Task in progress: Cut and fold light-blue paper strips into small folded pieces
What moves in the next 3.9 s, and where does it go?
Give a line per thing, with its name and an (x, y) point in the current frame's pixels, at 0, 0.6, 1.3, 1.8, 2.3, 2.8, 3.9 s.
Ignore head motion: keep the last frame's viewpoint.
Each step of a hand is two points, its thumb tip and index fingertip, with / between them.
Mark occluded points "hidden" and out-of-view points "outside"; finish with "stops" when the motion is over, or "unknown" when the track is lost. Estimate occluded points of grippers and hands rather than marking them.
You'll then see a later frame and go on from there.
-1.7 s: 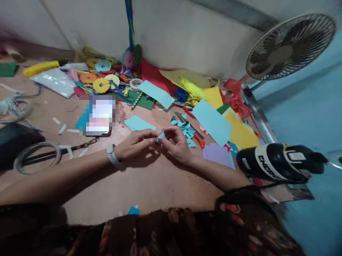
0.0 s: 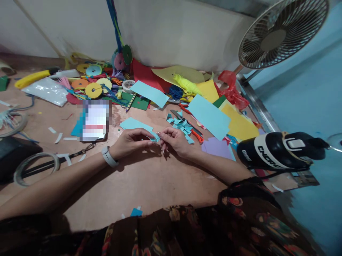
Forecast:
small folded light-blue paper piece: (156, 138) (156, 139) (158, 144) (157, 149) (156, 139) (155, 141) (154, 142)
left hand: (154, 143)/(152, 139) (156, 143)/(150, 143) (158, 146)/(151, 148) (157, 149)/(150, 150) (159, 140)/(153, 147) (158, 143)/(152, 150) (156, 141)/(149, 149)
right hand: (158, 134)/(161, 138) (159, 137)/(160, 140) (158, 141)/(160, 146) (158, 149)/(159, 151) (158, 142)/(159, 145) stops

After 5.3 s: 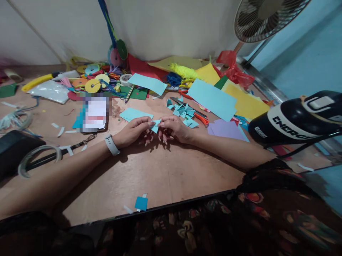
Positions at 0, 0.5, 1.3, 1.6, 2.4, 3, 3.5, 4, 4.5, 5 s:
left hand: (157, 124)/(151, 130) (158, 125)/(150, 131) (158, 126)/(152, 132) (156, 125)/(152, 127) (156, 122)/(151, 131) (157, 125)/(151, 133) (158, 126)/(153, 134) (158, 128)/(155, 136) (158, 129)/(154, 129) (156, 128)/(152, 127)
right hand: (157, 125)/(159, 130) (159, 123)/(159, 131) (158, 129)/(158, 133) (158, 123)/(159, 128) (156, 128)/(158, 132) (158, 128)/(160, 133) (158, 133)/(160, 135) (159, 133)/(162, 135) (159, 130)/(163, 133) (159, 128)/(162, 132)

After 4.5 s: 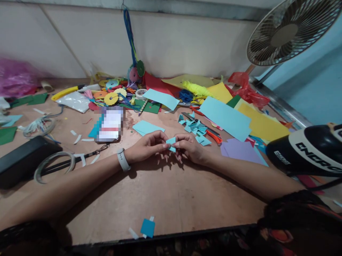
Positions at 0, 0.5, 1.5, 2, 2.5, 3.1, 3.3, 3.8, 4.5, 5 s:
small folded light-blue paper piece: (172, 144) (171, 143) (171, 141) (171, 142) (170, 139) (171, 139) (171, 140) (170, 141) (172, 140) (172, 137)
left hand: (172, 146)/(167, 144) (170, 145)/(165, 142) (169, 143)/(165, 139) (168, 143)/(164, 139) (167, 141)/(165, 136) (165, 137)/(167, 133) (167, 138)/(167, 133) (168, 139)/(166, 134) (170, 140)/(168, 134) (173, 141)/(170, 143)
right hand: (172, 145)/(175, 149) (172, 144)/(175, 148) (172, 142)/(174, 145) (172, 143)/(174, 144) (173, 140)/(176, 136) (176, 137)/(175, 137) (176, 139)/(175, 139) (176, 140)/(175, 140) (171, 135)/(177, 145) (173, 130)/(176, 141)

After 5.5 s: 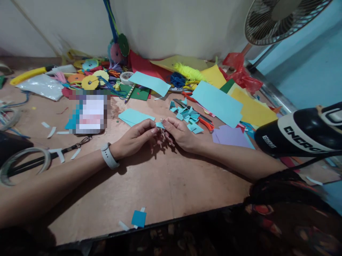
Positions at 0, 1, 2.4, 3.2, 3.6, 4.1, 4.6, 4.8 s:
small folded light-blue paper piece: (160, 125) (160, 130) (161, 137) (160, 135) (179, 100) hidden hidden hidden
light-blue paper strip: (136, 117) (136, 117) (136, 117) (136, 117) (136, 117) (140, 119) (140, 120) (147, 118)
left hand: (162, 131)/(157, 134) (162, 130)/(157, 140) (165, 142)/(161, 153) (162, 138)/(155, 148) (154, 127)/(151, 126) (157, 136)/(155, 113) (156, 135)/(156, 109) (153, 132)/(157, 108)
right hand: (161, 119)/(166, 132) (160, 124)/(165, 135) (163, 136)/(169, 147) (161, 134)/(169, 143) (183, 94)/(200, 105) (157, 132)/(153, 118) (158, 130)/(153, 127) (159, 125)/(155, 122)

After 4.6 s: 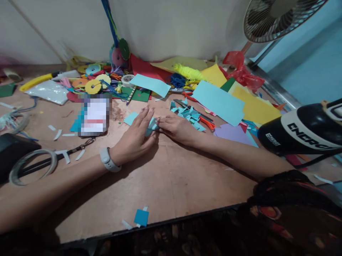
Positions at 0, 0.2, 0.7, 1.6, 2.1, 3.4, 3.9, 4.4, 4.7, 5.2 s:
light-blue paper strip: (141, 121) (148, 119) (136, 98) (149, 140) (148, 140) (149, 137) stops
left hand: (157, 135)/(156, 110) (154, 132)/(157, 109) (125, 107)/(130, 97) (150, 158)/(155, 149) (151, 160)/(160, 147) (155, 165)/(158, 149) stops
right hand: (158, 130)/(154, 128) (160, 126)/(155, 123) (155, 166)/(143, 148) (166, 149)/(164, 149) (161, 143)/(166, 145) (166, 167)/(159, 143) stops

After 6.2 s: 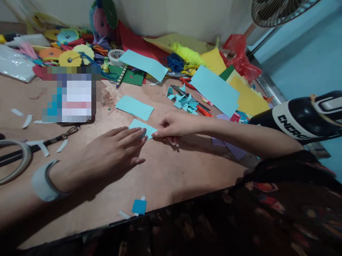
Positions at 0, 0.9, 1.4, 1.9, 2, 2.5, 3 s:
light-blue paper strip: (143, 128) (147, 130) (141, 129) (139, 130) (146, 127) (150, 133) (153, 134)
left hand: (143, 161)/(147, 144) (142, 161)/(148, 146) (124, 139)/(134, 138) (123, 127)/(130, 121) (124, 127)/(129, 123) (124, 129)/(130, 126) (126, 132)/(132, 128)
right hand: (152, 138)/(166, 143) (167, 135)/(178, 137) (144, 138)/(133, 120) (140, 143)/(129, 123) (139, 143)/(135, 129) (150, 140)/(151, 128) (153, 142)/(152, 131)

